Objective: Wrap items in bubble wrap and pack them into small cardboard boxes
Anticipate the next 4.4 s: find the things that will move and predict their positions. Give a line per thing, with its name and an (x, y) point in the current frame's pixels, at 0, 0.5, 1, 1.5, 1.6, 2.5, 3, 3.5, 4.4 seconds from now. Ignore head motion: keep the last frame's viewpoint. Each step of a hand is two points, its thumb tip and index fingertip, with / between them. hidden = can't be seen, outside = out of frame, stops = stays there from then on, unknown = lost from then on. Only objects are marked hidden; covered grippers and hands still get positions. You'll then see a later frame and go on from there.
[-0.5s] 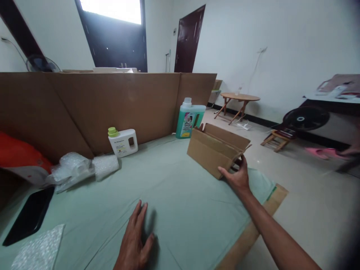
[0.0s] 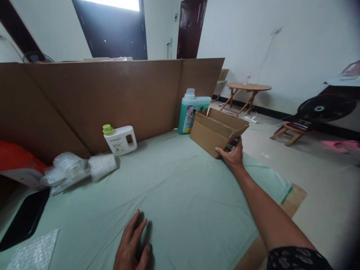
small cardboard box with packets: (210, 141) (201, 136) stops
clear bubble wrap strip: (35, 253) (35, 253) outside (74, 254) (83, 248) (97, 237) (92, 241) (76, 257) hidden
whitish bubble wrap sheet: (102, 166) (102, 166) (102, 166) (102, 166) (102, 166) (102, 166) (97, 150) (96, 158) (59, 268)
left hand: (142, 241)/(145, 222) outside/(146, 250) outside outside outside/(29, 267) outside/(104, 239) outside/(96, 238) (60, 260)/(54, 229) outside

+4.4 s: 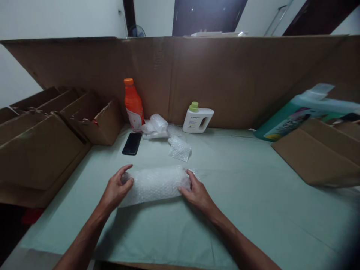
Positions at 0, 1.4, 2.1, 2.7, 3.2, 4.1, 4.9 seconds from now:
clear bubble wrap strip: hidden (168, 208) (177, 205) (178, 198) (177, 202) (175, 186) (173, 190)
whitish bubble wrap sheet: (156, 184) (166, 214) (176, 216) (184, 217) (180, 222) (178, 204) (179, 207)
left hand: (134, 180)/(132, 168) (154, 208)/(169, 194) (164, 219)/(164, 197) (163, 223)/(169, 216) (148, 248)/(166, 217) (166, 209)/(168, 194) (168, 218)/(170, 197)
right hand: (182, 187)/(183, 171) (182, 177)/(179, 169) (180, 171)/(179, 164) (221, 263)/(201, 245) (205, 263)/(193, 260) (186, 222)/(180, 217) (192, 214)/(185, 205)

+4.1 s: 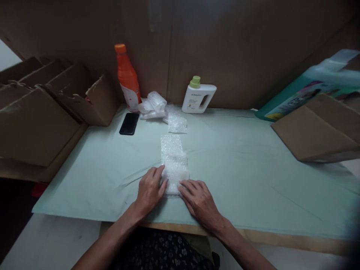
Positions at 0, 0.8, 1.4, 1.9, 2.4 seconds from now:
clear bubble wrap strip: (173, 161) (171, 165) (172, 171) (170, 169) (168, 172)
whitish bubble wrap sheet: (175, 177) (176, 179) (175, 187) (172, 180) (168, 173)
left hand: (165, 181)/(167, 168) (166, 188)/(168, 170) (166, 193)/(172, 179) (166, 187)/(170, 172) (160, 171)/(158, 159)
right hand: (183, 191)/(177, 187) (188, 184)/(182, 177) (184, 189)/(177, 184) (181, 185)/(174, 179) (178, 180)/(172, 173)

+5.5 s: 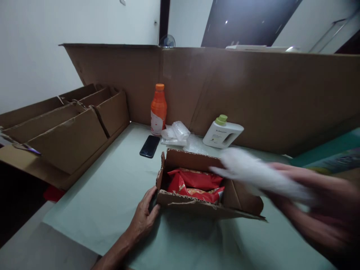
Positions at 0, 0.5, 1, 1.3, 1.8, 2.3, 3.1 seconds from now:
clear bubble wrap strip: hidden (175, 181) (172, 186) (169, 195) (171, 194) (169, 188) (139, 182)
whitish bubble wrap sheet: hidden (175, 181) (172, 186) (169, 195) (171, 194) (169, 188) (139, 182)
cardboard box with red snack bags: (205, 187) (205, 188) (204, 188) (201, 188) (201, 187) (204, 185) (167, 185)
left hand: (157, 204)/(158, 190) (159, 207)/(160, 188) (159, 206)/(160, 187) (158, 205)/(161, 187) (158, 205)/(160, 187) (157, 205)/(156, 187) (148, 209)/(143, 195)

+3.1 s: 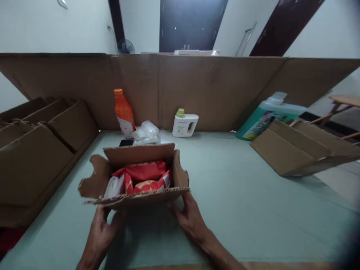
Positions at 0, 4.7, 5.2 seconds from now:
cardboard box with red snack bags: (138, 180) (291, 180) (291, 180)
cardboard box with white tissue packs: (31, 161) (112, 198) (165, 176)
right hand: (174, 204)/(176, 184) (153, 218)/(155, 185) (197, 177)/(192, 167)

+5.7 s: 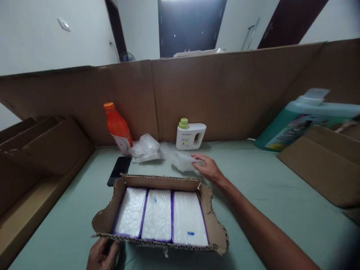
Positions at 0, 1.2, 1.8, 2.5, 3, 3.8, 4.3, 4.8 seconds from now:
clear bubble wrap sheet: (181, 160) (242, 213) outside outside outside outside (165, 182) (165, 188)
cardboard box with white tissue packs: (159, 218) (159, 206) (159, 206) (163, 197) (164, 201) stops
left hand: (120, 236)/(119, 240) (132, 267)/(128, 241) outside (143, 221)/(135, 202) outside/(153, 268) outside (124, 197)/(128, 198) (131, 194)/(133, 196)
right hand: (194, 164)/(191, 164) (247, 203)/(248, 201) outside (198, 231)/(191, 198) outside outside (216, 193)/(200, 185) (204, 187)/(199, 192)

